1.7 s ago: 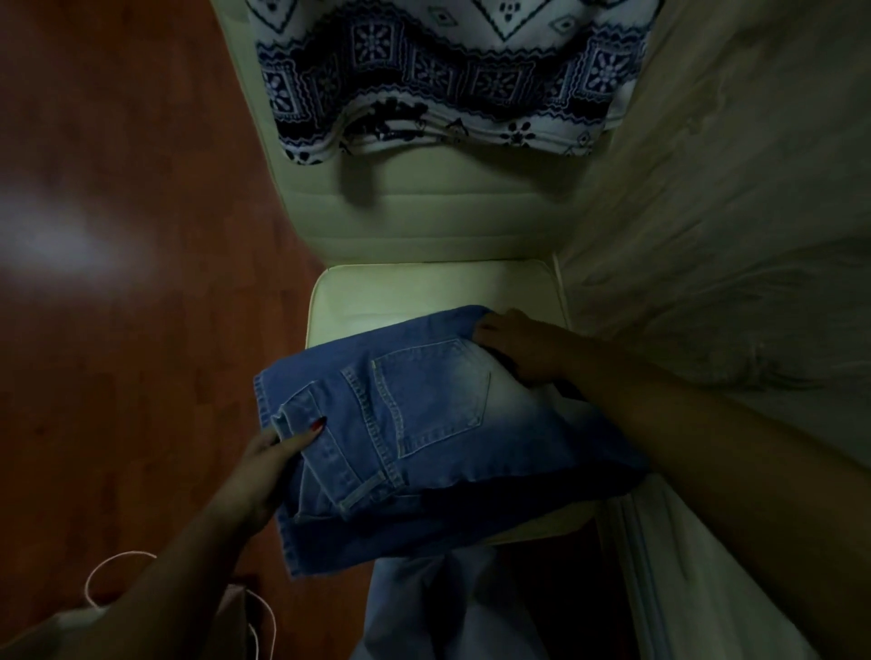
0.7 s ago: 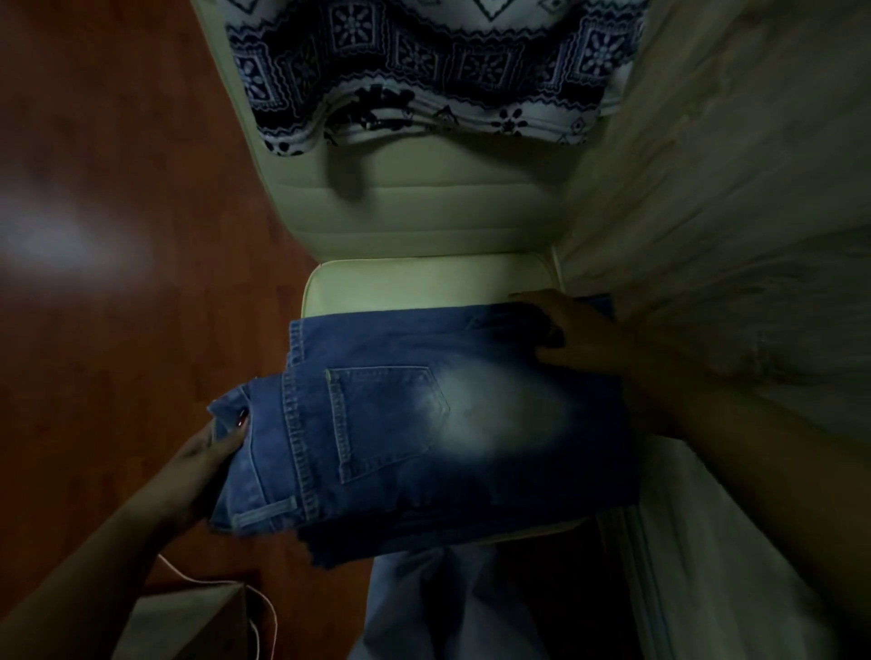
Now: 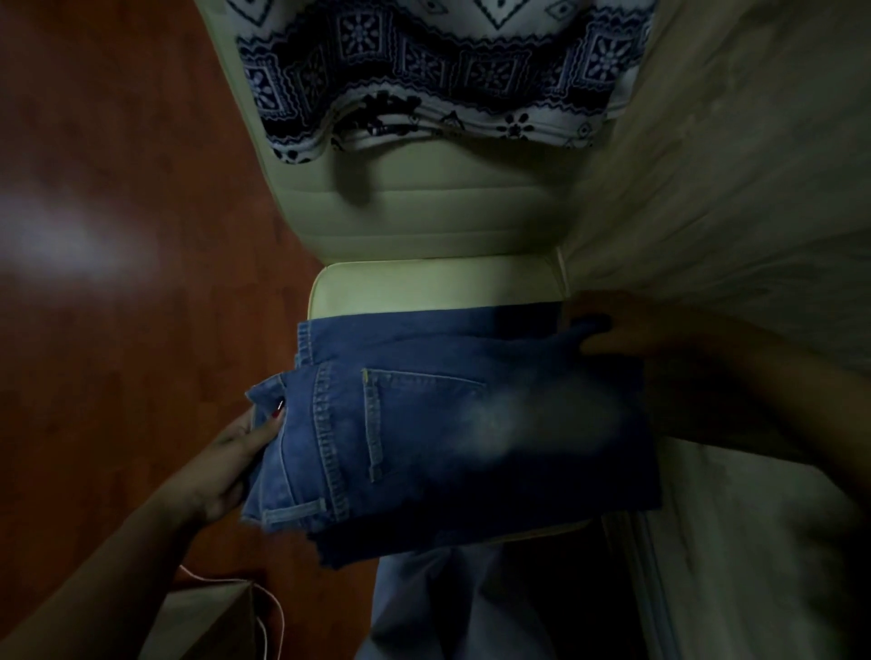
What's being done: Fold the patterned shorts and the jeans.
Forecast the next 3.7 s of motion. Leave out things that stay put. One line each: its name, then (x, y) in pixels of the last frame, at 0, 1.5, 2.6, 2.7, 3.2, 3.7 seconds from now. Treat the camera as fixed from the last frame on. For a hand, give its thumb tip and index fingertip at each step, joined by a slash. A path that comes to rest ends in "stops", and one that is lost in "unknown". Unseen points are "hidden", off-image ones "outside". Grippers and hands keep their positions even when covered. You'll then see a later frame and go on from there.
blue denim jeans: (456, 429) (458, 377) (406, 381) (415, 381) stops
left hand: (294, 415)/(314, 399) (285, 377)/(260, 357) (325, 339)/(300, 294) (372, 373)/(354, 302) (375, 405)/(352, 299) outside
right hand: (563, 354)/(558, 344) (629, 331)/(620, 323) (415, 372)/(418, 316) (424, 395)/(437, 297) (443, 388)/(448, 292) outside

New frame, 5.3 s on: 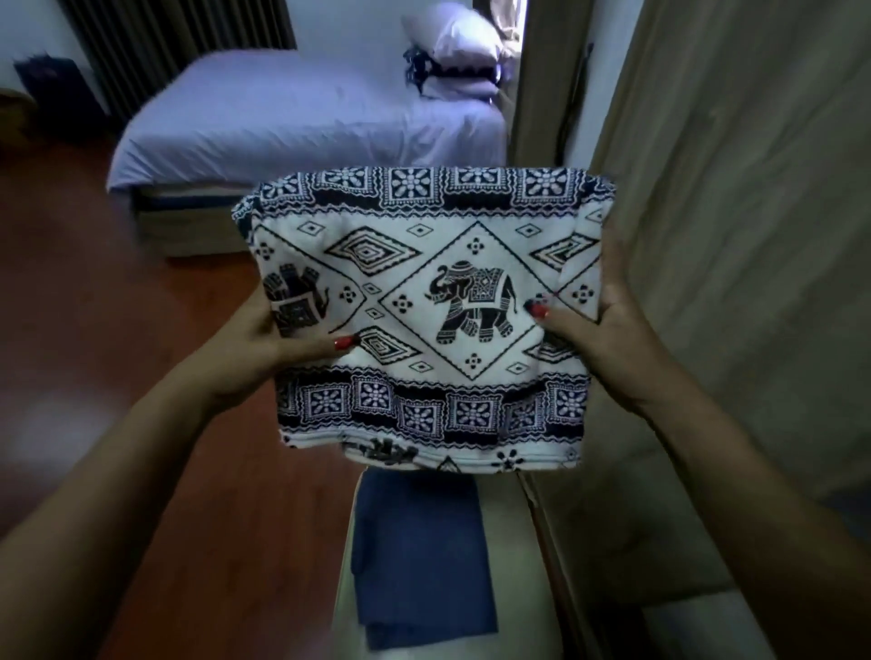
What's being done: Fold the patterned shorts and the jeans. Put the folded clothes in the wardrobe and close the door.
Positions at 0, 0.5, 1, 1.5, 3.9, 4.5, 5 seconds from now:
black and white elephant-patterned shorts: (433, 316) (428, 476) (426, 548) (419, 547) hidden hidden hidden

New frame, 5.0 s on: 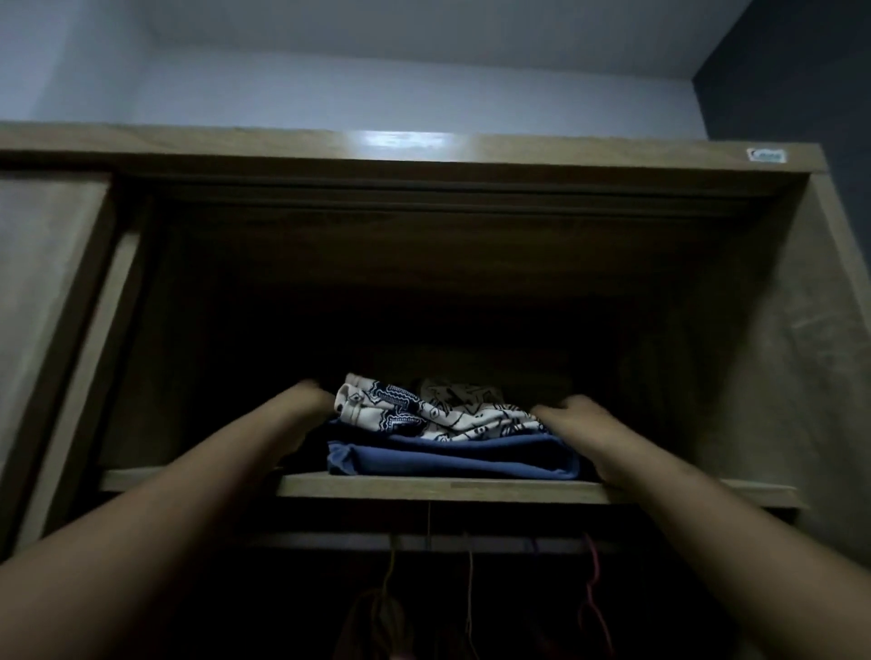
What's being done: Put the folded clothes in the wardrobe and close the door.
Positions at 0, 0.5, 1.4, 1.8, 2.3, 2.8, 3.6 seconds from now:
wooden sliding wardrobe door: (41, 327) (41, 327) outside outside outside outside outside
left hand: (356, 415)/(358, 403) (387, 421)/(394, 427) outside outside outside outside outside
right hand: (529, 409)/(536, 425) (496, 433)/(483, 436) unknown

